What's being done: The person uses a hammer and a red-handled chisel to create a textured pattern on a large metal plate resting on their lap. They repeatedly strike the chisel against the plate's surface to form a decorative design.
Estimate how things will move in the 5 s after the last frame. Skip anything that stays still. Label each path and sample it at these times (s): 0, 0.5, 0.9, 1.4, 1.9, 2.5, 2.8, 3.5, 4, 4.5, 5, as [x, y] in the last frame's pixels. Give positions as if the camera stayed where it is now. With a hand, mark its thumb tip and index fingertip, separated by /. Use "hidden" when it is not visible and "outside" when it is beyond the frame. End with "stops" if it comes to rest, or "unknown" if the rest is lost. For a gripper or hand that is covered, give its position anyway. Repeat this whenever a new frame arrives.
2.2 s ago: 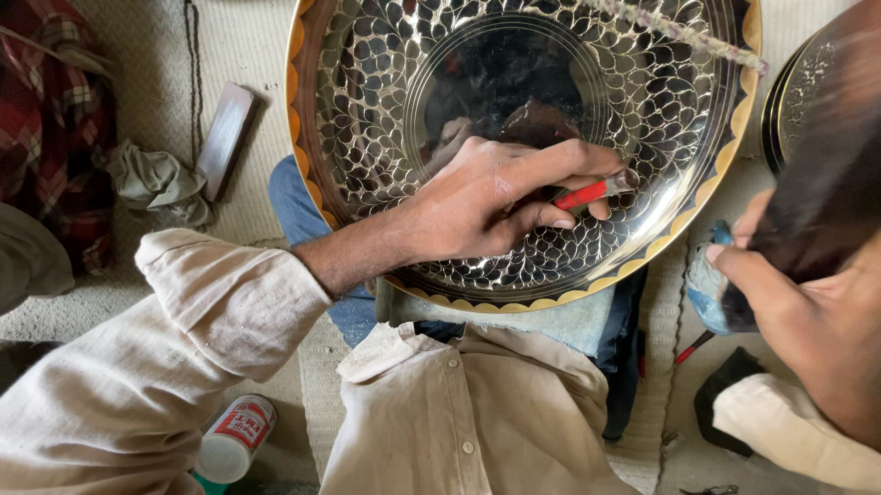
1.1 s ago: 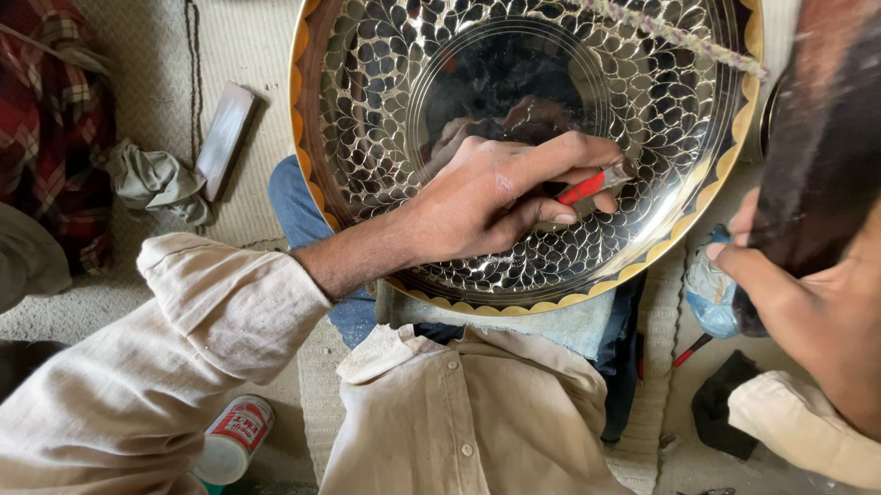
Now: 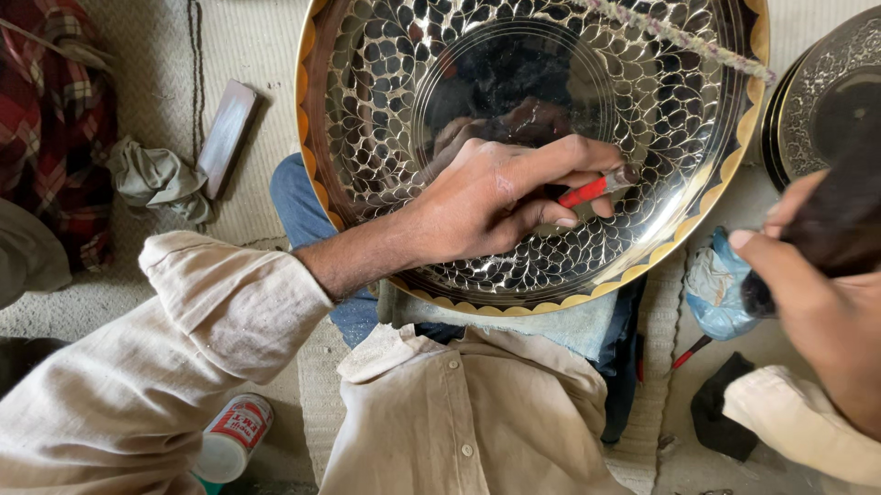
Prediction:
red-handled chisel: [588, 191] [591, 193] [595, 194] [591, 196] [585, 201] [577, 202] [582, 257] [604, 266] [603, 236] stops
dark wooden mallet stick: [823, 220] [818, 206] [821, 220] [817, 225] [699, 186] [821, 266] [730, 278] [805, 249] [753, 213] [821, 195] [681, 237]
left hand: [575, 215]/[612, 159] [578, 223]/[619, 157] [578, 219]/[614, 161] [571, 218]/[612, 162] [570, 217]/[625, 166] [572, 221]/[608, 174] [563, 283]/[605, 228] [572, 294]/[638, 234] [542, 273]/[633, 204] [562, 267]/[639, 201] [551, 276]/[639, 209]
right hand: [736, 234]/[777, 233] [735, 247]/[768, 244] [732, 245]/[765, 240] [725, 254]/[761, 245] [731, 262]/[767, 166] [687, 287]/[819, 232] [651, 336]/[686, 307] [723, 333]/[778, 280] [759, 312]/[823, 203] [759, 309]/[875, 165] [744, 326]/[744, 223]

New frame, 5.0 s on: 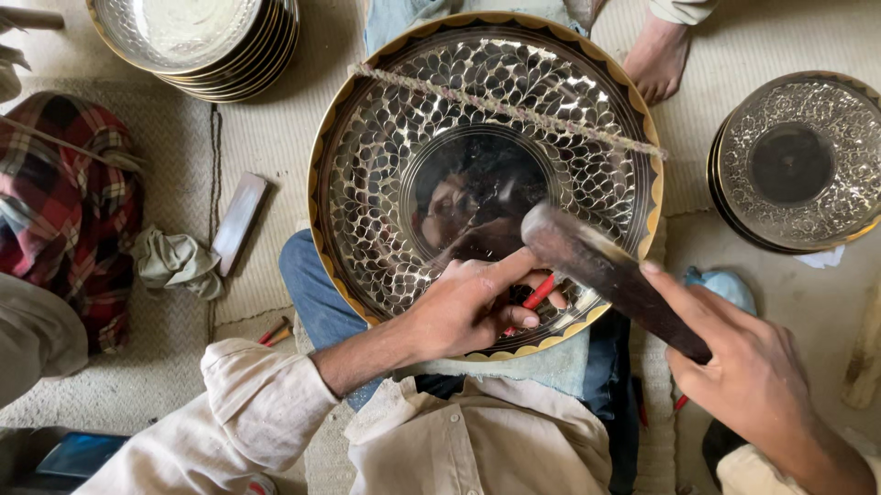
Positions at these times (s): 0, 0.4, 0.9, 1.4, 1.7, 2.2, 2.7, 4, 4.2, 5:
dark wooden mallet stick: [617, 282] [623, 269] [698, 242] [697, 252] [706, 257] [795, 231] [657, 240] [684, 235] [707, 231] [696, 238]
left hand: [505, 322]/[562, 267] [501, 316]/[555, 265] [514, 308]/[558, 258] [541, 309]/[554, 252] [538, 302]/[553, 249] [540, 299]/[561, 245] [539, 301]/[562, 246] [540, 304]/[566, 248] [542, 305]/[562, 249] [529, 312]/[560, 258]
right hand: [677, 353]/[659, 269] [674, 347]/[676, 261] [667, 336]/[717, 239] [656, 326]/[715, 251] [673, 320]/[732, 250] [701, 305]/[754, 240] [703, 325]/[702, 227] [696, 333]/[714, 233] [689, 328]/[722, 234] [686, 336]/[718, 227]

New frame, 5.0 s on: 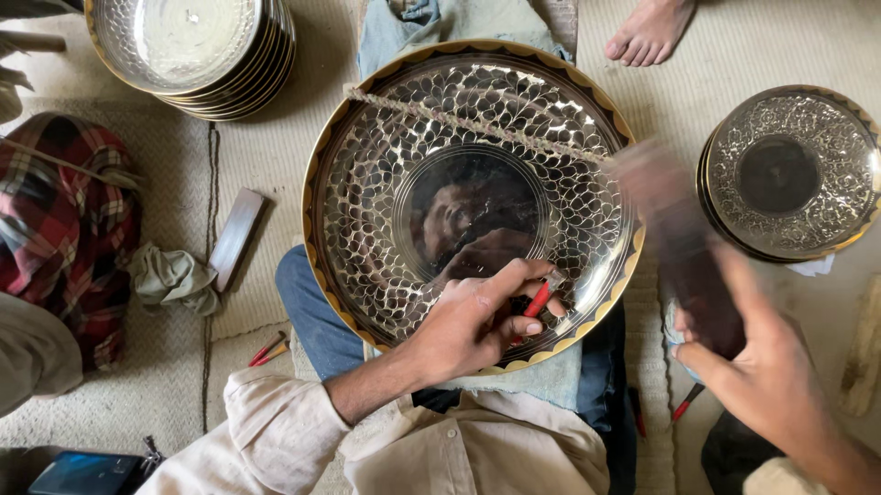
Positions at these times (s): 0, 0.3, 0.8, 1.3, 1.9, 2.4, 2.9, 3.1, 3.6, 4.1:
dark wooden mallet stick: [684, 250] [648, 267] [621, 291] [626, 288] [692, 240] [615, 287] [642, 269] [633, 272] [648, 268] [645, 273]
right hand: [677, 346]/[706, 239] [684, 349]/[682, 260] [667, 358]/[651, 267] [702, 352]/[665, 264] [671, 333]/[706, 232] [687, 352]/[655, 272] [684, 346]/[692, 246] [683, 346]/[683, 245] [682, 342]/[686, 246] [676, 342]/[682, 240]

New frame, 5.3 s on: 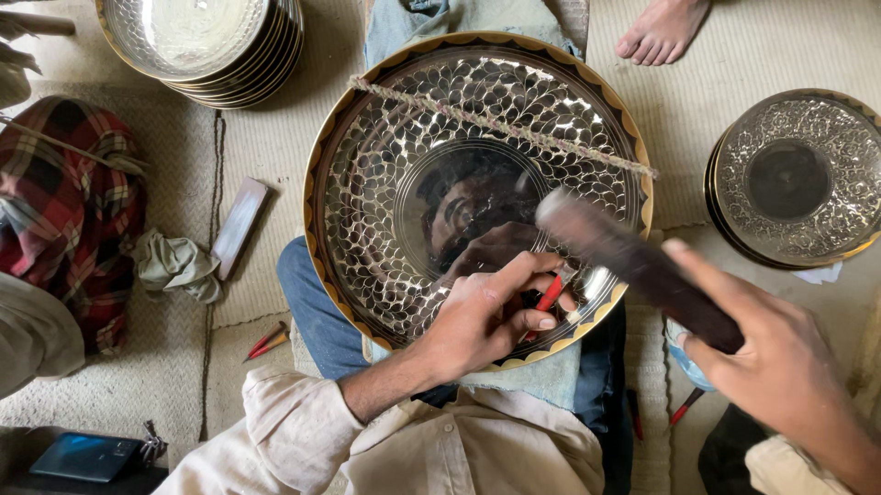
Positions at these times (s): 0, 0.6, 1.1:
right hand: [692, 344]/[691, 247] [705, 348]/[673, 266] [689, 341]/[699, 232]

